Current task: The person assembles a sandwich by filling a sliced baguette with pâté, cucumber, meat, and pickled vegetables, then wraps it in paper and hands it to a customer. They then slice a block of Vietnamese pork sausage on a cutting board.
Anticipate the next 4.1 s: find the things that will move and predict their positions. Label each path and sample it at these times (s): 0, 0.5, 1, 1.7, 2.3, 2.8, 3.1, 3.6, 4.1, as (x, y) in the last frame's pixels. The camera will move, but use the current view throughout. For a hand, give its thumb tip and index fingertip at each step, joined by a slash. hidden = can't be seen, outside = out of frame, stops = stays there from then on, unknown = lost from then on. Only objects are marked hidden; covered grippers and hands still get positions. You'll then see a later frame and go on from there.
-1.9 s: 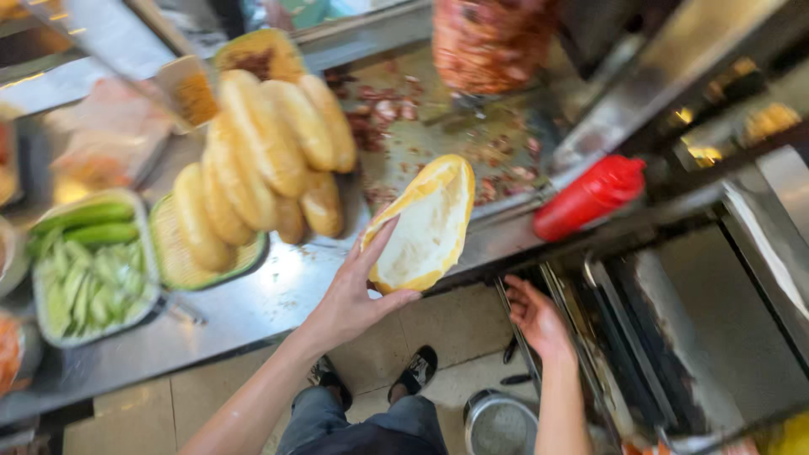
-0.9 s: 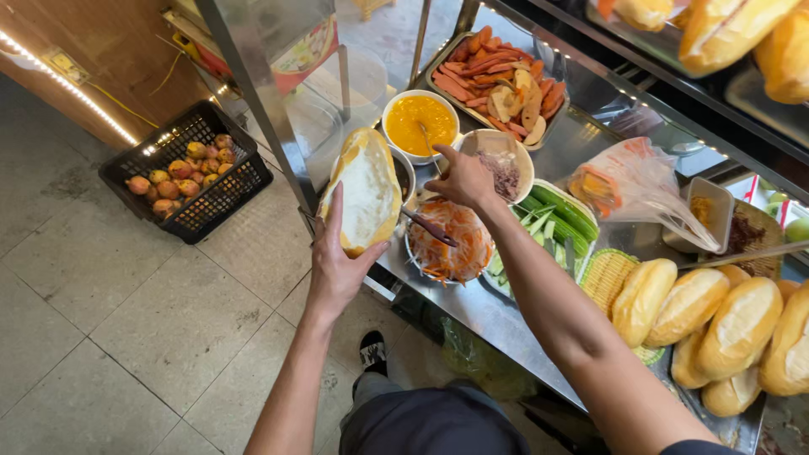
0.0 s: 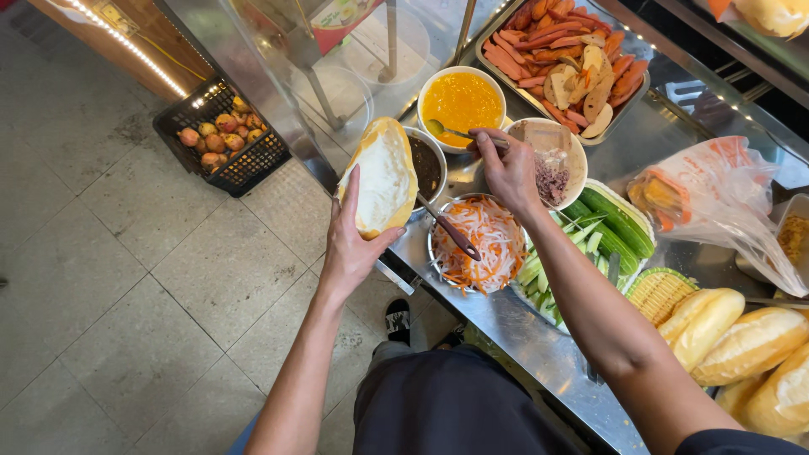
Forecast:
sliced-open baguette: (382, 178) (426, 162) (449, 160) (436, 142) (476, 144) (479, 154) (479, 158) (472, 160) (525, 158)
metal spoon for yellow spread: (458, 133) (479, 153) (514, 134) hidden hidden (451, 114) stops
metal pâté spoon: hidden hidden hidden hidden (541, 205) (579, 209) (567, 213) (555, 214) (561, 173)
left hand: (399, 233)/(353, 165) (437, 222)/(405, 143) (445, 228)/(429, 148) (444, 213)/(411, 125) (482, 206)/(453, 126) (486, 216)/(453, 142) (487, 218)/(456, 144) (482, 218)/(451, 142) (520, 223)/(510, 133)
right hand: (482, 139)/(475, 133) (515, 174)/(505, 160) (540, 148)/(530, 135) (485, 164)/(502, 122) (544, 224)/(556, 201) (591, 227)/(587, 217) (576, 230)/(572, 220) (570, 228)/(562, 219) (575, 205)/(571, 189)

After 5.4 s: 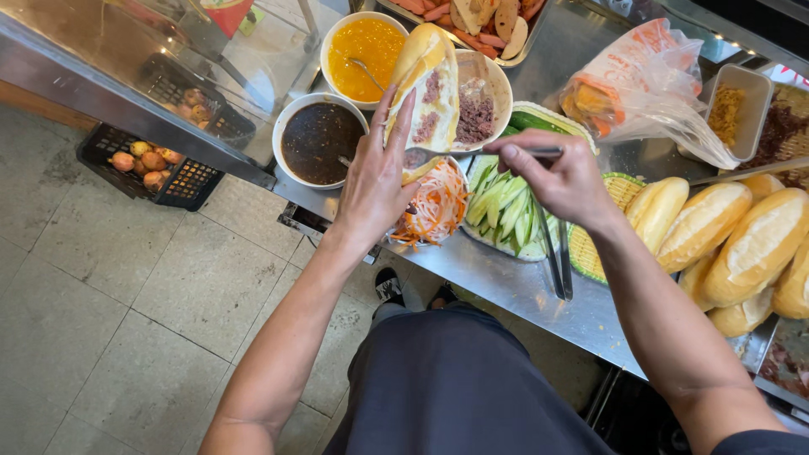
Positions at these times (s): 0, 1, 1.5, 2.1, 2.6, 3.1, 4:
sliced-open baguette: (425, 101) (386, 116) (636, 223) outside (528, 301) (485, 253) (509, 237)
metal pâté spoon: (487, 152) (516, 124) (491, 130) stops
metal tongs: (556, 246) (556, 246) (556, 246) (556, 246) (556, 246) (643, 404) (663, 355)
left hand: (417, 187)/(408, 88) (395, 198)/(362, 100) (586, 292)/(623, 190) (788, 402)/(776, 308) (546, 344)/(495, 298) (495, 303)/(454, 246) (524, 287)/(478, 223)
right hand: (510, 148)/(497, 144) (524, 128)/(516, 122) (696, 254)/(716, 236) (737, 359)/(729, 349) (546, 272)/(574, 233) (570, 274)/(582, 264) (587, 250)/(600, 229)

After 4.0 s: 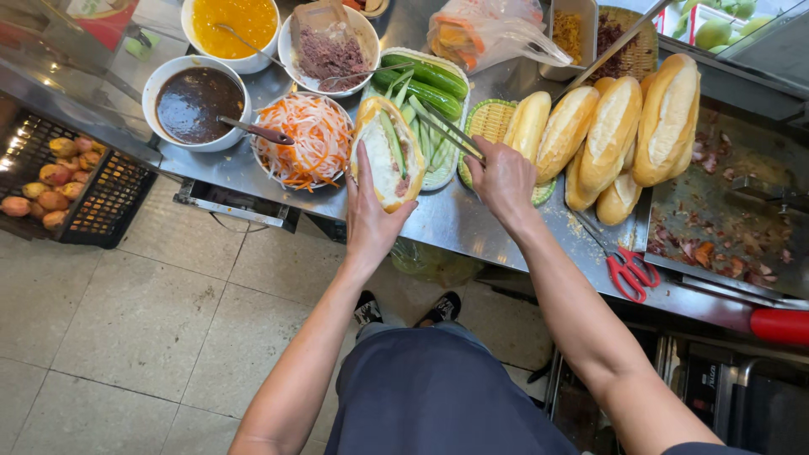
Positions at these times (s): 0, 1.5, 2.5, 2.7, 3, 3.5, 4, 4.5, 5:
sliced-open baguette: (387, 152) (336, 36) outside outside outside outside outside outside outside
metal tongs: (453, 133) (432, 17) outside outside (350, 5) outside outside outside outside
left hand: (416, 201)/(352, 140) (372, 100)/(293, 14) (319, 52)/outside (314, 51)/outside (321, 42)/outside (303, 38)/outside (313, 33)/outside (316, 36)/outside (307, 25)/outside
right hand: (467, 157)/(474, 137) (443, 36)/(452, 19) (396, 3)/outside (406, 9)/outside (376, 25)/(379, 11) outside outside outside (409, 9)/outside

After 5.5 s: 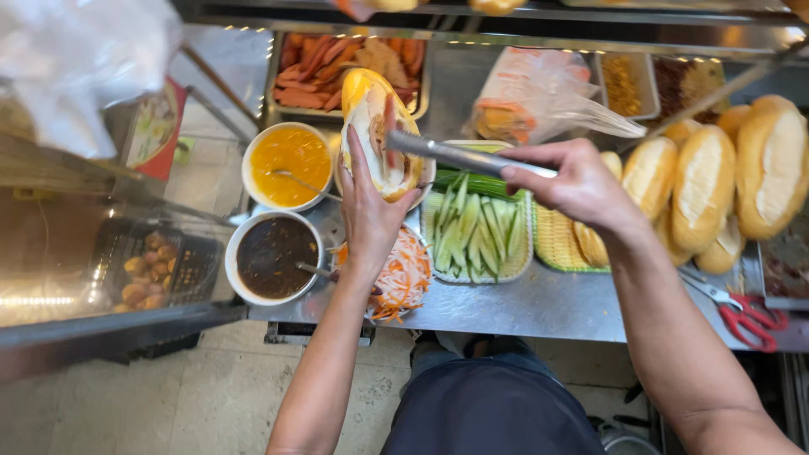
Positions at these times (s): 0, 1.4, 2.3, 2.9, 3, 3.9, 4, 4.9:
sliced-open baguette: (379, 135) outside outside outside outside outside (757, 275) (315, 299)
metal tongs: (468, 157) outside outside outside outside outside outside (444, 282)
left hand: (419, 193)/(342, 128) outside outside outside outside outside/(808, 265) (768, 336)/(722, 268) (374, 325)/(271, 316)
right hand: (509, 178)/(503, 159) outside outside outside outside outside outside (476, 293)/(475, 262)

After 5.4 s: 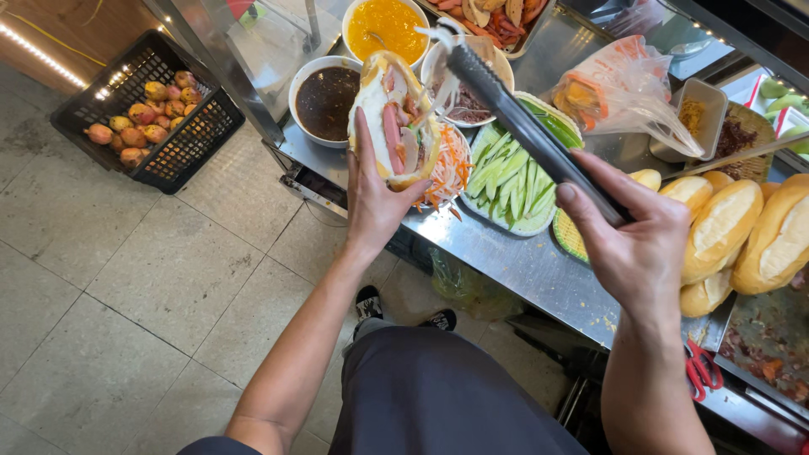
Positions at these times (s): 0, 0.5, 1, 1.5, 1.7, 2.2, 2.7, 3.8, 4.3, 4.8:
sliced-open baguette: (393, 121) (403, 129) (360, 137) (381, 126) (388, 120) (395, 112) (313, 141) (304, 147) (318, 94) (327, 110)
metal tongs: (533, 135) (484, 149) (484, 198) (535, 160) (491, 176) (551, 157) (532, 206) stops
sauce ladle with brown handle: (403, 152) (403, 152) (403, 152) (403, 152) (403, 152) (403, 152) (403, 152) (412, 73) (426, 114) (434, 73)
left hand: (429, 184)/(353, 111) (444, 199)/(360, 124) (401, 196)/(317, 135) (420, 184)/(341, 119) (431, 180)/(347, 112) (435, 174)/(349, 103) (360, 199)/(265, 140) (301, 190)/(269, 144) (311, 137)/(284, 91) (320, 175)/(289, 106)
right hand: (560, 189)/(576, 152) (499, 194)/(514, 155) (503, 224)/(512, 196) (559, 203)/(571, 172) (522, 209)/(528, 177) (552, 213)/(570, 188) (458, 199)/(472, 173) (474, 78)/(465, 76) (502, 123)/(495, 115) (511, 120)/(510, 103)

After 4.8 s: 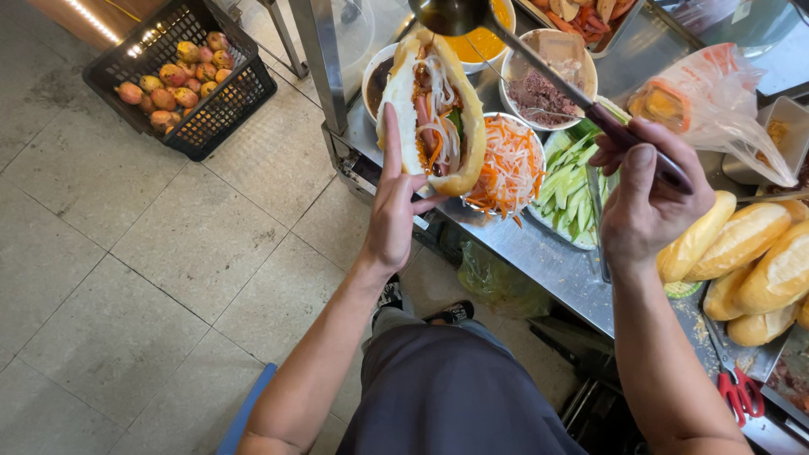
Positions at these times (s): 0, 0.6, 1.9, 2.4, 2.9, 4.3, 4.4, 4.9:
sliced-open baguette: (431, 112) (397, 132) (712, 46) (706, 31) (698, 38) outside outside outside
metal tongs: (599, 221) (599, 221) hidden hidden outside outside outside outside
sauce ladle with brown handle: (556, 82) (461, 126) (443, 131) stops
left hand: (417, 182)/(387, 104) (378, 196)/(355, 123) (709, 116)/outside (699, 98)/outside (689, 115)/outside (794, 365)/outside (795, 375)/outside outside
right hand: (648, 147)/(642, 125) (476, 153)/(482, 132) outside unknown

